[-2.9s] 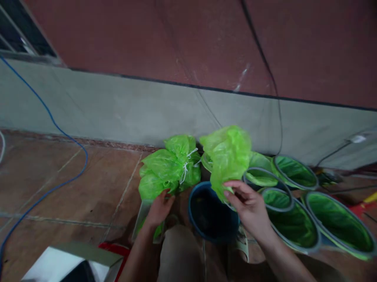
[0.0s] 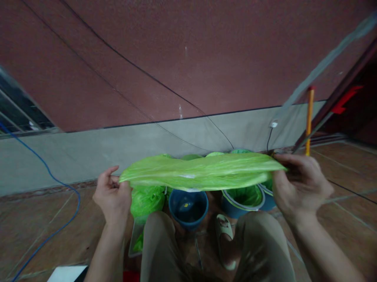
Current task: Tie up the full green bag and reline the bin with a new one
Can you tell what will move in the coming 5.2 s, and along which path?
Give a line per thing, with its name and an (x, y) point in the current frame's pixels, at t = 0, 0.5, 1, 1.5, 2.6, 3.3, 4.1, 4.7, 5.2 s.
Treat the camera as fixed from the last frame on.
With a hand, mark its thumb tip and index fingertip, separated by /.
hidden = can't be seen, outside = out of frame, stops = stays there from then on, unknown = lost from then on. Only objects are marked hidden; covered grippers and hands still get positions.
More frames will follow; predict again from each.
green plastic bin liner: (200, 172) (180, 194) (178, 208) (179, 217) (196, 218) (193, 212) (199, 211) (195, 212) (197, 215)
left hand: (125, 182)/(118, 168) (132, 206)/(131, 201) (147, 200)/(147, 200) (147, 204)/(149, 197) (164, 201)/(166, 195) (180, 202)/(183, 196) (175, 209)/(178, 194) (175, 211)/(180, 194) (162, 200)/(165, 191)
right hand: (269, 170)/(268, 159) (234, 217)/(229, 214) (189, 242)/(188, 221) (203, 207)/(200, 207) (217, 182)/(208, 174) (199, 204)/(195, 188) (214, 192)/(207, 186) (210, 206)/(200, 190) (222, 199)/(221, 185)

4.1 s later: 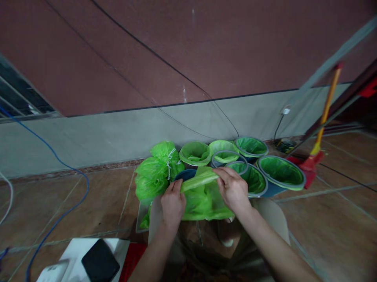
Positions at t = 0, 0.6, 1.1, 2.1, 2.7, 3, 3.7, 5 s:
green plastic bin liner: (203, 196) (199, 197) (201, 199) (199, 191) (198, 186) (200, 190) (207, 196) (197, 160)
left hand: (178, 193)/(182, 179) (179, 195)/(184, 179) (166, 184)/(169, 176) (173, 181)/(174, 176) (200, 187)/(202, 184) (198, 189)/(199, 184) (182, 184)/(183, 179) (154, 181)/(157, 178)
right hand: (219, 178)/(212, 171) (214, 191)/(205, 175) (227, 185)/(226, 171) (225, 178)/(220, 166) (205, 185)/(202, 172) (210, 186)/(203, 177) (225, 174)/(218, 162) (231, 189)/(225, 188)

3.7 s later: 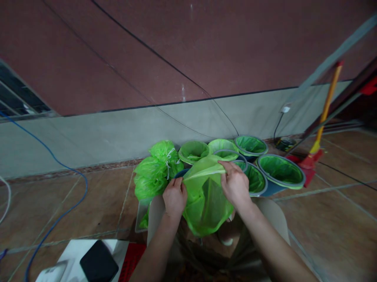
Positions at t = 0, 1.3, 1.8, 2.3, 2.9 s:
green plastic bin liner: (206, 196) (196, 159) (189, 178) (187, 180) (190, 186)
left hand: (181, 184)/(182, 179) (153, 181)/(155, 178) (151, 182)/(153, 179) (151, 172)/(154, 168) (188, 178)/(190, 167)
right hand: (224, 173)/(217, 162) (230, 188)/(224, 187) (225, 187)/(220, 182) (220, 184)/(212, 179) (195, 174)/(189, 158)

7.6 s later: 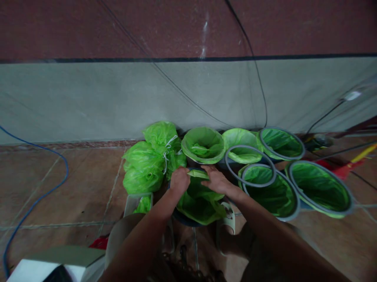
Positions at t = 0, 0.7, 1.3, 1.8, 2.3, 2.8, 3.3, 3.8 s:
left hand: (186, 175)/(188, 176) (184, 178)/(187, 174) (188, 177)/(189, 178) (174, 179)/(176, 177) (178, 185)/(179, 178) (177, 169)/(177, 171) (185, 175)/(186, 175) (181, 177)/(181, 178)
right hand: (204, 183)/(202, 168) (211, 177)/(210, 168) (207, 168)/(205, 170) (224, 171)/(221, 169) (211, 174)/(211, 176) (208, 177)/(206, 170) (203, 176)/(206, 182) (209, 179)/(207, 182)

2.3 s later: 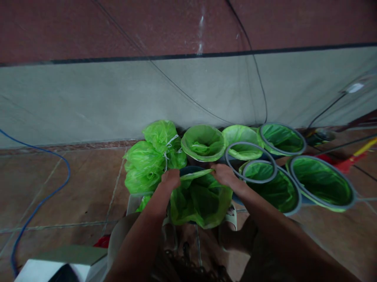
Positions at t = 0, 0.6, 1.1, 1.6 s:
left hand: (179, 183)/(180, 176) (178, 167)/(178, 169) (185, 173)/(186, 173) (181, 176)/(182, 176)
right hand: (211, 172)/(212, 174) (209, 175)/(207, 168) (204, 174)/(206, 180) (210, 176)/(208, 180)

